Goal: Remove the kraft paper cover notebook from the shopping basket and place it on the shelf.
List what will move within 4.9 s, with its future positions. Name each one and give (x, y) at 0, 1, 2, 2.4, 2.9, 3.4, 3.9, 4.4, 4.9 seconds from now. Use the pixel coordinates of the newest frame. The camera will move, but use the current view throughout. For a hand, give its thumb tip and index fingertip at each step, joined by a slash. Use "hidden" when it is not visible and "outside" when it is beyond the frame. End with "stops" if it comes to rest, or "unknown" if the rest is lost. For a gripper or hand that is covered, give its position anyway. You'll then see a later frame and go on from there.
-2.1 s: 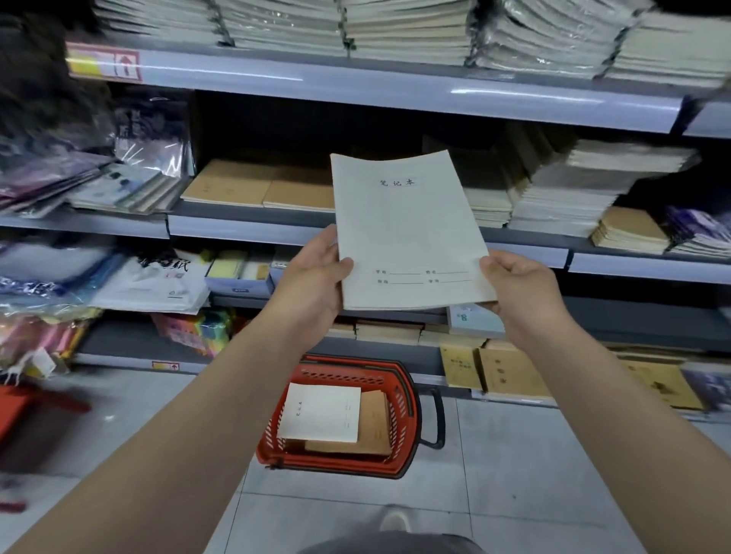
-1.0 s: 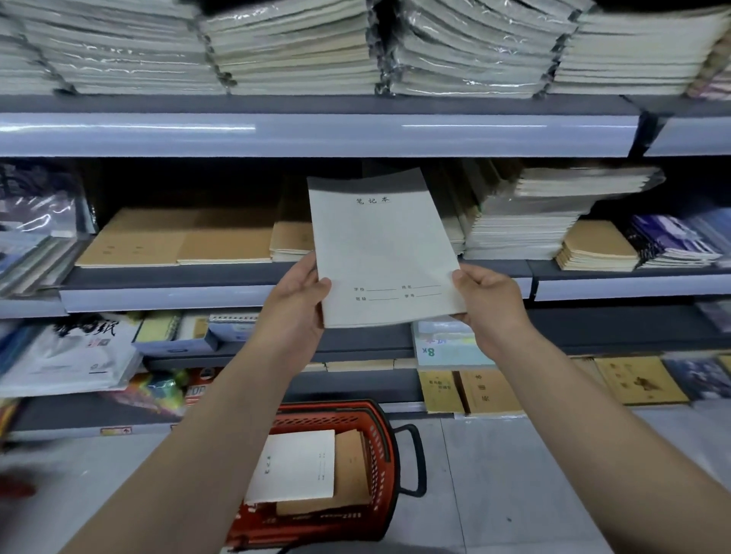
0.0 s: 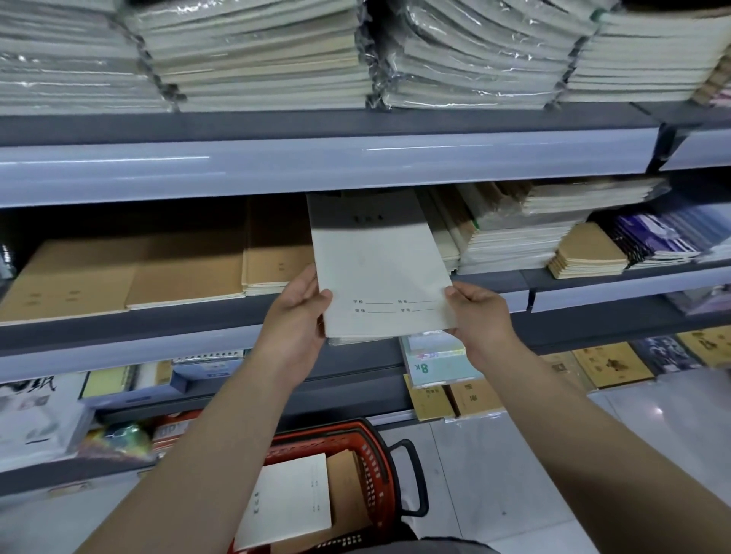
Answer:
white notebook: (378, 263) (402, 249) (403, 238) (402, 238) (395, 221) (395, 221) (395, 221) hidden hidden
left hand: (328, 294)/(338, 260) (381, 309)/(375, 257) (367, 275)/(353, 246) (368, 290)/(352, 246) (380, 269)/(365, 237) (332, 265)/(337, 249) (245, 339)/(268, 318) (206, 399)/(235, 376) (229, 421)/(250, 409)
right hand: (448, 288)/(441, 280) (457, 266)/(452, 267) (418, 259)/(415, 268) (415, 252)/(412, 266) (424, 247)/(415, 269) (417, 233)/(385, 245) (367, 310)/(336, 306) (303, 374)/(283, 369) (295, 404)/(282, 405)

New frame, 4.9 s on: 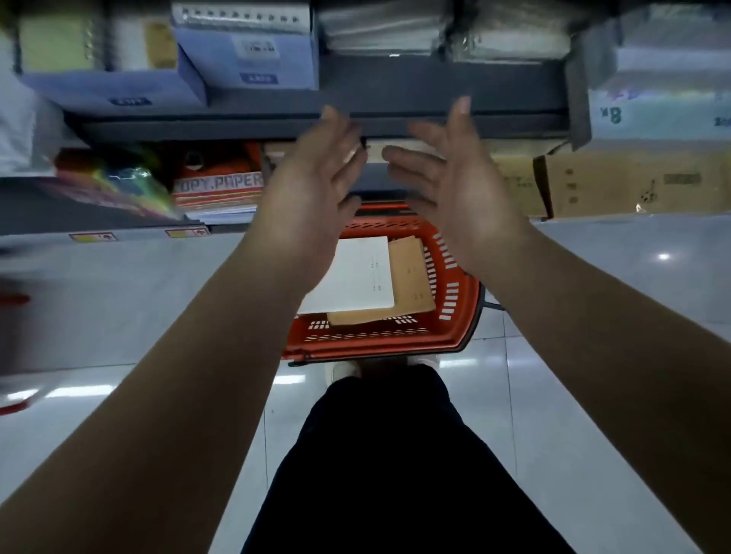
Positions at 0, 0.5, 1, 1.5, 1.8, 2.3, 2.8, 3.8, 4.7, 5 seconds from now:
white notebook: (347, 275) (347, 275) (347, 275) (347, 275) (336, 275) (340, 273) (360, 278) (377, 238) (479, 132) (558, 88)
left hand: (329, 114)/(354, 112) (333, 221)/(344, 220) (335, 274)/(344, 280) (331, 296)/(340, 305) (335, 299)/(344, 302) (352, 289)/(351, 289) (352, 288)/(350, 288) (322, 256)/(321, 223) (352, 161)/(389, 29) (405, 119)/outside
right hand: (461, 102)/(407, 122) (394, 203)/(370, 213) (362, 233)/(356, 238) (340, 249)/(352, 259) (355, 263)/(355, 236) (364, 263)/(365, 239) (385, 252)/(386, 256) (446, 240)/(427, 231) (663, 162)/(657, 135) outside

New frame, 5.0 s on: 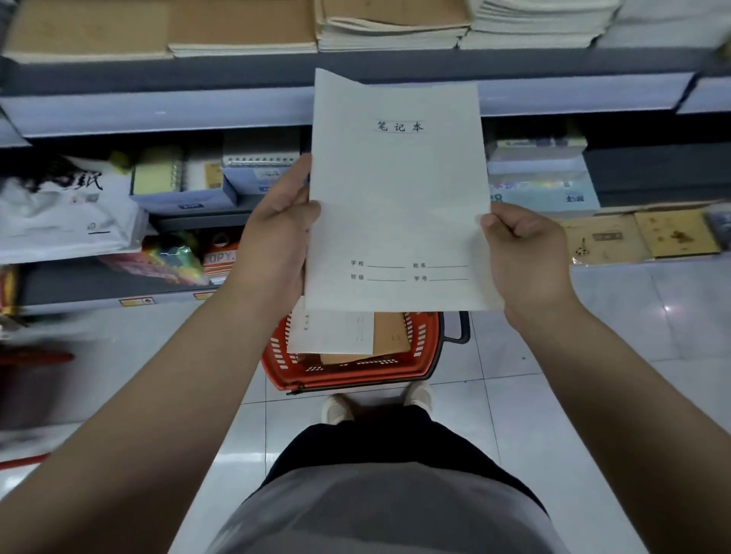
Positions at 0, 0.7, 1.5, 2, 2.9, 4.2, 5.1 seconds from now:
white notebook: (399, 196) (430, 115) (490, 25) (533, 5) outside outside outside
left hand: (314, 216)/(329, 157) (303, 125)/(311, 47) (392, 29)/outside (460, 11)/outside (535, 55)/outside (515, 12)/outside outside
right hand: (486, 215)/(471, 198) (557, 139)/(545, 112) (601, 44)/(593, 24) (626, 21)/(622, 1) (631, 10)/outside outside/(599, 3) outside

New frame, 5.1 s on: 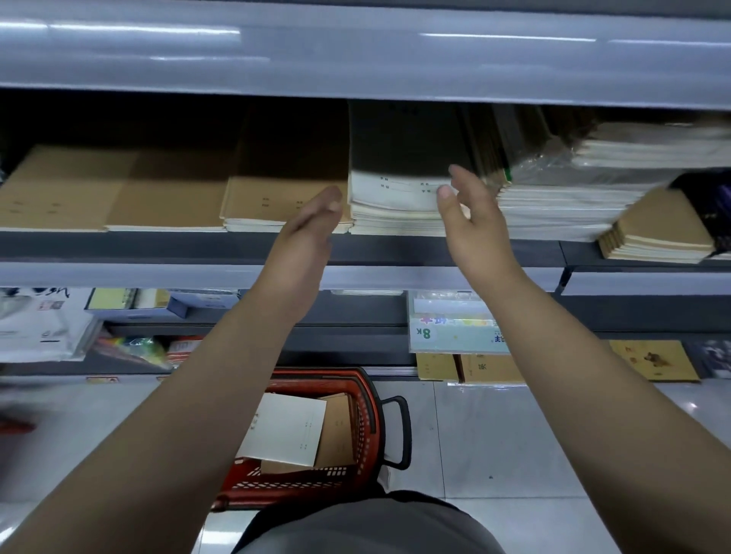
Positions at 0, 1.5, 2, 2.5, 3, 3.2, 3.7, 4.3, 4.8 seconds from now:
left hand: (337, 212)/(339, 192) (105, 314)/(174, 282) (156, 349)/(197, 333) (211, 423)/(232, 376) (226, 392)/(247, 389) (232, 399)/(251, 397) (250, 422)/(266, 428) (264, 437)/(271, 447) (280, 447)/(284, 443)
right hand: (440, 186)/(448, 166) (274, 285)/(277, 269) (264, 333)/(260, 315) (259, 359)/(255, 353) (272, 372)/(271, 370) (277, 374)/(277, 373) (278, 393)/(281, 395) (285, 412)/(296, 393) (295, 409)/(300, 392)

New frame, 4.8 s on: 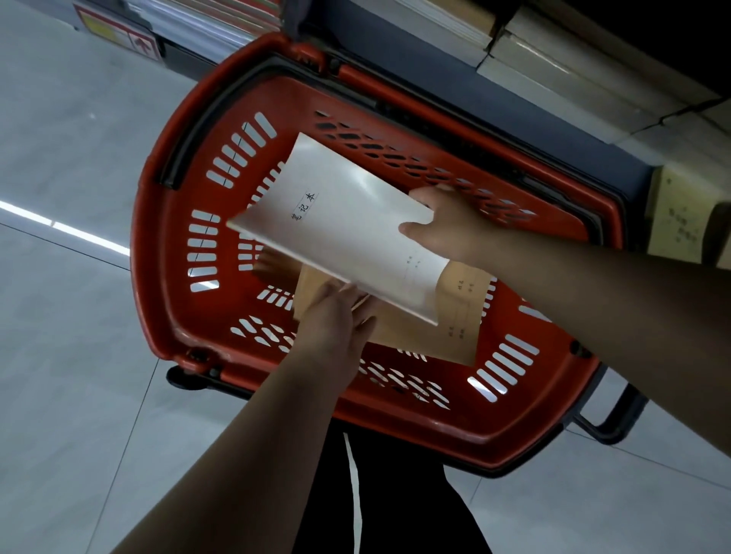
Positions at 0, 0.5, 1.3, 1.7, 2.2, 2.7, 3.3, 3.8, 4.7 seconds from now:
white notebook: (346, 230) (356, 255) hidden hidden hidden hidden hidden hidden hidden
left hand: (355, 290)/(357, 281) (373, 311)/(374, 302) (448, 210)/(443, 151) unknown
right hand: (398, 222)/(411, 190) (437, 237)/(406, 213) (695, 229)/(667, 168) outside unknown

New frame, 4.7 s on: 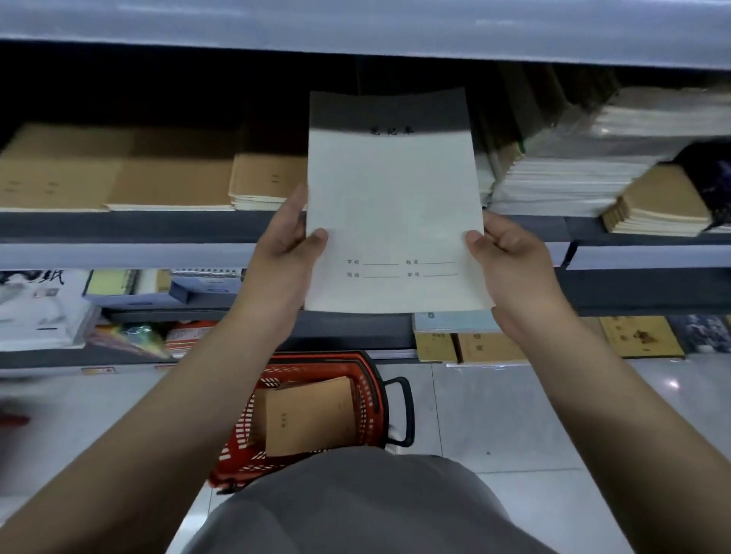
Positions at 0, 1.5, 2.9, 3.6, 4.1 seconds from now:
white notebook: (395, 203) (432, 152) (428, 145) (428, 145) hidden
left hand: (316, 235)/(322, 184) (400, 226)/(365, 176) (353, 192)/(357, 170) (237, 315)/(241, 291) (222, 352)/(233, 337)
right hand: (469, 233)/(454, 208) (458, 223)/(454, 209) (426, 194)/(417, 171) (288, 312)/(293, 289) (262, 346)/(266, 329)

